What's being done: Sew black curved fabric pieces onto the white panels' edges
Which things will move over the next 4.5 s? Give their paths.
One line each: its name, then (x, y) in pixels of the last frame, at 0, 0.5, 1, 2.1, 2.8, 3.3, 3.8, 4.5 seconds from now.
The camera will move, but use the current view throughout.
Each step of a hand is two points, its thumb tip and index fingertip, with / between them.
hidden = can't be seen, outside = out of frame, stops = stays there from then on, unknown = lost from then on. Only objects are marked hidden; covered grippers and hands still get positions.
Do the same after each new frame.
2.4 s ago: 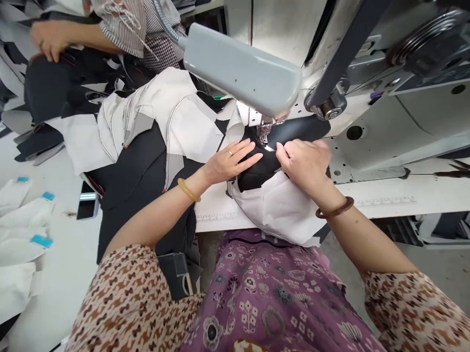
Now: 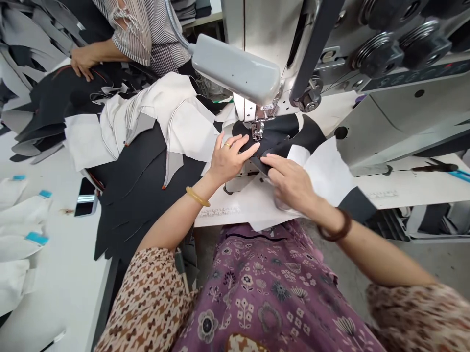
white fabric panel with black curved sections: (312, 174) (305, 176) (309, 154) (292, 171) (297, 151) (292, 168) (304, 177) (299, 177)
left hand: (247, 153)/(257, 145) (265, 152)/(256, 154) (258, 156)/(260, 157) (260, 146)/(254, 148) (255, 153)/(262, 148) (258, 148)/(259, 147) (263, 146)/(256, 147) (263, 144)/(256, 145)
right hand: (272, 174)/(267, 176) (293, 162)/(284, 164) (281, 167)/(280, 175) (288, 143)/(287, 143) (278, 157)/(275, 166) (278, 174)/(285, 172) (285, 155)/(291, 148) (282, 143)/(288, 144)

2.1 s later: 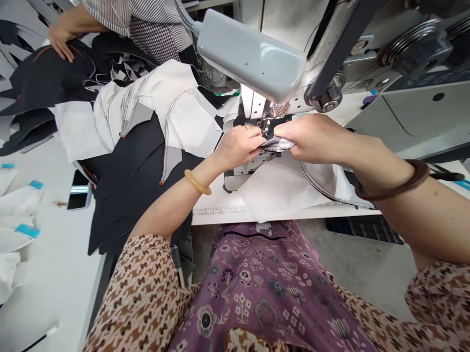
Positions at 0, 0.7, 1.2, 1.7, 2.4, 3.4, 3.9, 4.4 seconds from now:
white fabric panel with black curved sections: (297, 174) (304, 153) (297, 170) (309, 181) (305, 180) (305, 180) (316, 169) (302, 182)
left hand: (264, 146)/(258, 147) (259, 152)/(266, 148) (262, 147)/(263, 146) (267, 146)/(259, 146) (268, 143)/(260, 144) (268, 143)/(261, 145) (261, 154)/(267, 152) (265, 151)/(264, 146)
right hand: (295, 144)/(294, 144) (284, 158)/(279, 167) (282, 176)/(289, 174) (292, 156)/(298, 149) (289, 143)/(295, 145) (291, 150)/(290, 153) (284, 166)/(281, 173) (285, 152)/(282, 154)

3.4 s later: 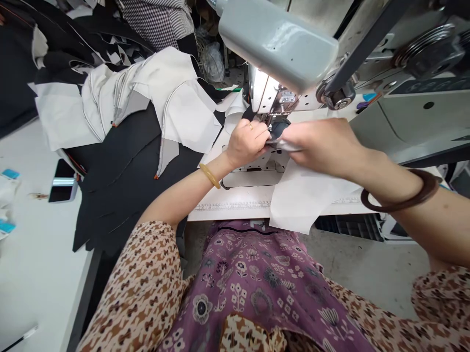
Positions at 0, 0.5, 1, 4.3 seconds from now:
white fabric panel with black curved sections: (305, 178) (316, 167) (301, 180) (287, 181)
left hand: (271, 140)/(263, 142) (263, 151)/(268, 149) (267, 148)/(265, 143) (263, 150)/(268, 153)
right hand: (294, 147)/(292, 151) (286, 163)/(282, 170) (287, 149)/(284, 152) (312, 158)/(283, 158)

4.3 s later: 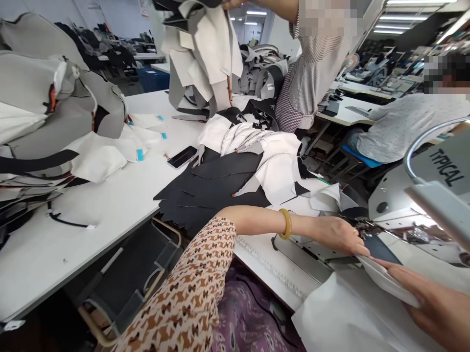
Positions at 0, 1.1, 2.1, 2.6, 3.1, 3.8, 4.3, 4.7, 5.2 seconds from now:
white fabric panel with black curved sections: (371, 298) (368, 301) (371, 303) (371, 301) (371, 302) (371, 305) (369, 309) (373, 315) (409, 327)
right hand: (418, 300)/(373, 272) (407, 302)/(369, 280) (418, 304)/(374, 276) unknown

